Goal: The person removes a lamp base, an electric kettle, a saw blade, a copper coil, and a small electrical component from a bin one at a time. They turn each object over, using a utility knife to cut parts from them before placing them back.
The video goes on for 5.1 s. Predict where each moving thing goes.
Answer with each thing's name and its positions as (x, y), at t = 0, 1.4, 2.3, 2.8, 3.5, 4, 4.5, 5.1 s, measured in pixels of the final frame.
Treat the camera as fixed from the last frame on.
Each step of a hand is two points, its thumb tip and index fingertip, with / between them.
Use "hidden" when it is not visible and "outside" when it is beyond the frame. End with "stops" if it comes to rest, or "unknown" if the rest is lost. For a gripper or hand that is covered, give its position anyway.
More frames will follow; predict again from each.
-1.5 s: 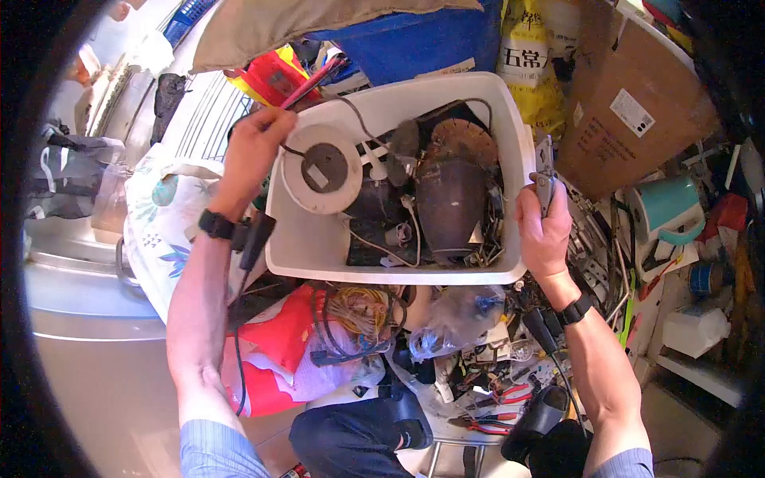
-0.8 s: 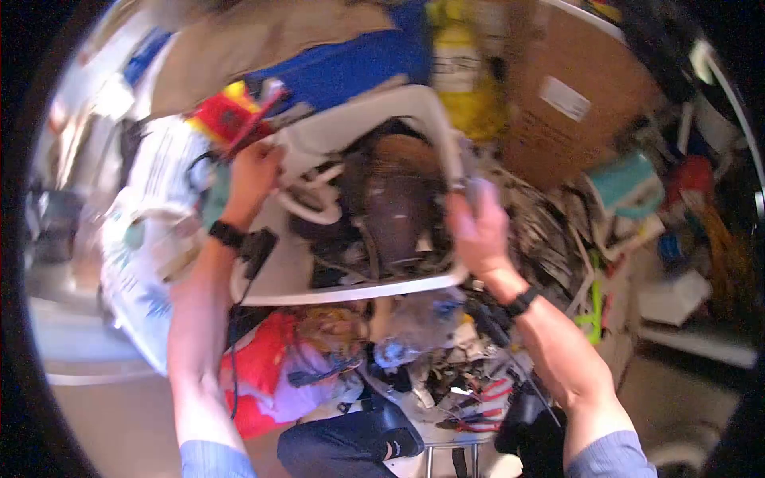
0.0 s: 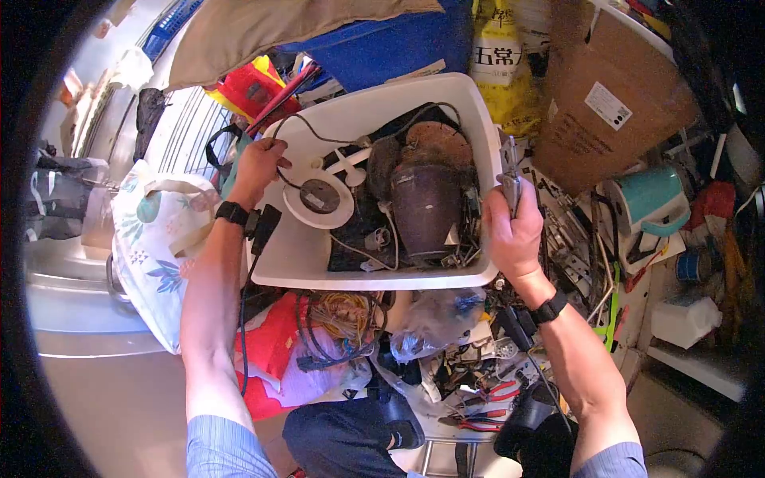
round white appliance base with cord: (318, 197) outside outside outside outside outside (350, 451) (412, 462)
metal utility knife: (510, 177) outside outside outside outside outside outside outside
left hand: (282, 145)/(287, 150) outside outside/(303, 477) outside (345, 457)/(332, 442) outside outside/(387, 460) outside/(431, 472)
right hand: (492, 194)/(497, 186) outside outside outside outside outside outside outside

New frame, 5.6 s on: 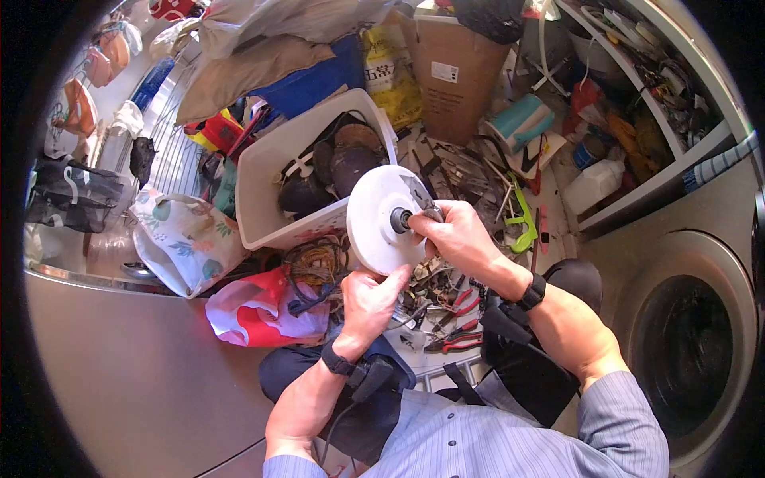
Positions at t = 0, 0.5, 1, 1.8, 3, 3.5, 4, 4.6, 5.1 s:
round white appliance base with cord: (390, 220) (388, 222) (382, 223) (393, 227) (355, 124) (398, 188) (359, 198) (339, 219) (344, 238)
metal utility knife: (426, 202) (428, 197) (460, 170) (424, 203) (381, 174) (400, 229) (374, 239) (402, 216) (404, 223)
left hand: (406, 267)/(403, 273) (401, 263)/(404, 270) (393, 265)/(397, 263) (407, 276)/(409, 271) (349, 216)/(348, 206) (244, 228)/(245, 223) (253, 228)/(255, 224) (281, 227)/(292, 221) (321, 250)/(329, 230)
right hand: (414, 223)/(416, 233) (419, 219)/(420, 228) (441, 187)/(447, 189) (417, 227)/(415, 222) (395, 176)/(389, 166) (419, 218)/(414, 214) (394, 233)/(388, 225) (380, 239)/(378, 226) (392, 246)/(392, 253)

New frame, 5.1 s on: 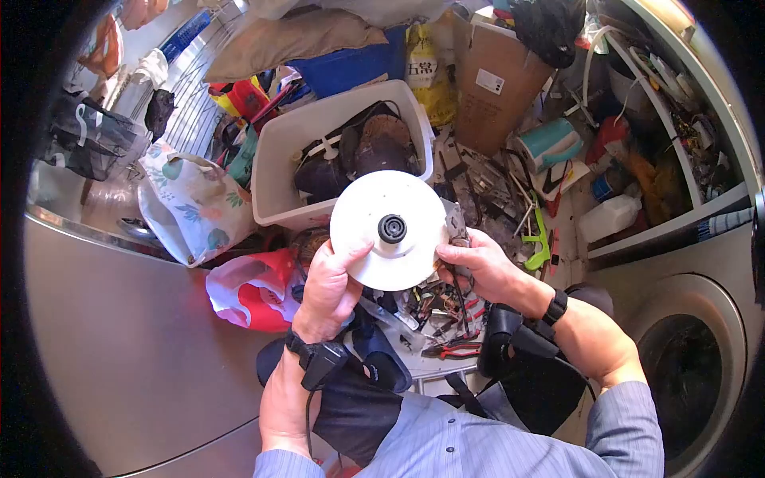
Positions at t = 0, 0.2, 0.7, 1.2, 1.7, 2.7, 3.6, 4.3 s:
round white appliance base with cord: (390, 229) (388, 230) (333, 201) (491, 161) (563, 106) hidden hidden hidden
metal utility knife: (455, 225) (454, 226) (439, 251) (547, 159) (587, 104) (326, 196) (252, 227) (270, 223)
left hand: (364, 238)/(371, 218) (365, 239)/(372, 218) (300, 216)/(307, 201) (402, 233)/(410, 234) (399, 224)/(399, 221) (342, 207)/(347, 204) (263, 232)/(269, 228) (278, 232)/(285, 230)
right hand: (440, 246)/(437, 253) (438, 247)/(436, 253) (433, 266)/(433, 267) (534, 187)/(534, 191) (585, 119)/(586, 120) (343, 170)/(358, 194) (301, 176)/(295, 175) (297, 197)/(298, 195)

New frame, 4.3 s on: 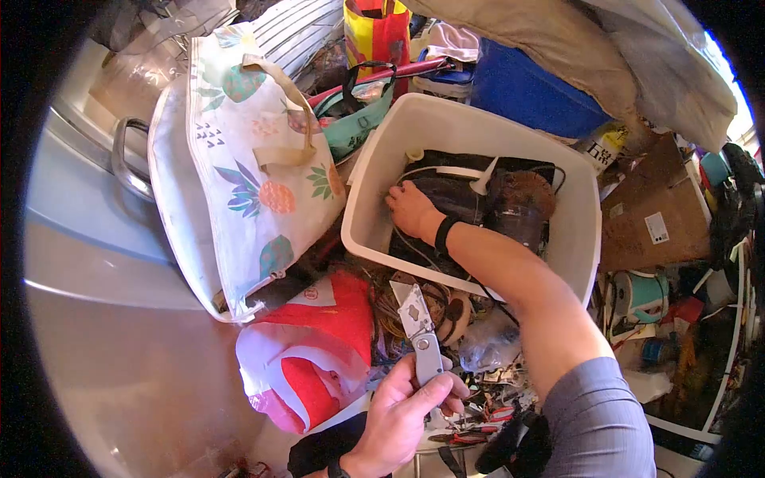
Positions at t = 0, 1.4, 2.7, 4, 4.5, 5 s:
metal utility knife: (421, 335) (581, 383) (581, 395) (561, 438) (570, 463) (563, 459)
glossy black electric kettle: (442, 203) (571, 362) (556, 384) (561, 414) (555, 422) (575, 405)
left hand: (445, 378)/(446, 362) (578, 411)/(578, 399) (574, 425)/(573, 407) (560, 454)/(572, 429) (580, 474)/(571, 453) (573, 471)/(568, 440)
right hand: (403, 220)/(404, 215) (627, 383)/(617, 384) (618, 381)/(606, 386) (628, 447)/(633, 441) (611, 445)/(616, 436) (632, 437)/(642, 420)

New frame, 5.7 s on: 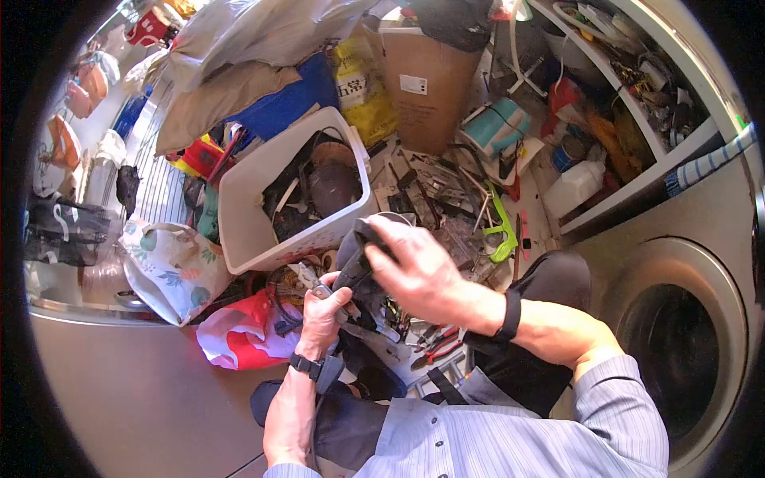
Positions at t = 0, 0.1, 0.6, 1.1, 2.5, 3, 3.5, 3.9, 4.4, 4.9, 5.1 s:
metal utility knife: (316, 286) (315, 286) (296, 308) (308, 325) (337, 303) (382, 272) (258, 235) (225, 246) (213, 264) (208, 280) (211, 281)
glossy black electric kettle: (371, 251) (392, 243) (386, 278) (387, 301) (378, 267) (412, 247) (431, 198) (381, 145) (374, 142) hidden hidden
left hand: (350, 288)/(349, 275) (347, 293)/(350, 278) (344, 332)/(345, 318) (349, 345)/(349, 336) (363, 302)/(367, 296) (408, 272)/(413, 273) (288, 231)/(282, 219) (251, 239)/(242, 228) (229, 250)/(227, 247) (221, 265)/(221, 262) (225, 268)/(225, 265)
right hand: (379, 271)/(371, 240) (373, 298)/(359, 260) (365, 365)/(349, 327) (370, 358)/(350, 324) (379, 294)/(394, 308) (416, 262)/(419, 270) (428, 193)/(433, 198) (383, 144)/(388, 144) (378, 151)/(387, 139) (306, 152)/(310, 149) (307, 179)/(309, 170)

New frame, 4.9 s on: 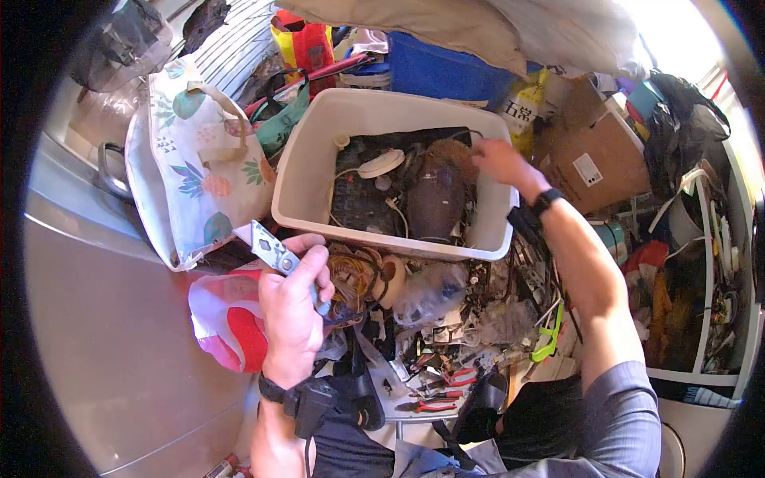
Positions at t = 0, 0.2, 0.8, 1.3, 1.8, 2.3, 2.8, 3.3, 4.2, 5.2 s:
metal utility knife: (277, 256) (282, 262) (290, 265) (302, 284) (325, 282) (304, 277) (290, 285) (288, 280) (349, 281) (500, 347)
dusty purple-grey electric kettle: (435, 202) (436, 206) (432, 211) (424, 221) (413, 213) (428, 209) (431, 215) (427, 208) (514, 233) (495, 260)
left hand: (319, 249)/(317, 241) (326, 259)/(323, 251) (331, 266)/(331, 261) (346, 281)/(342, 274) (362, 277)/(359, 269) (348, 275)/(345, 270) (329, 284)/(330, 279) (328, 278)/(326, 273) (395, 287)/(394, 278) (531, 361)/(526, 350)
right hand: (475, 155)/(477, 153) (436, 173)/(440, 163) (419, 183)/(433, 172) (406, 220)/(412, 200) (427, 214)/(435, 198) (425, 193)/(434, 169) (408, 201)/(411, 177) (425, 182)/(426, 176) (546, 298)/(557, 288) (520, 364)/(525, 336)

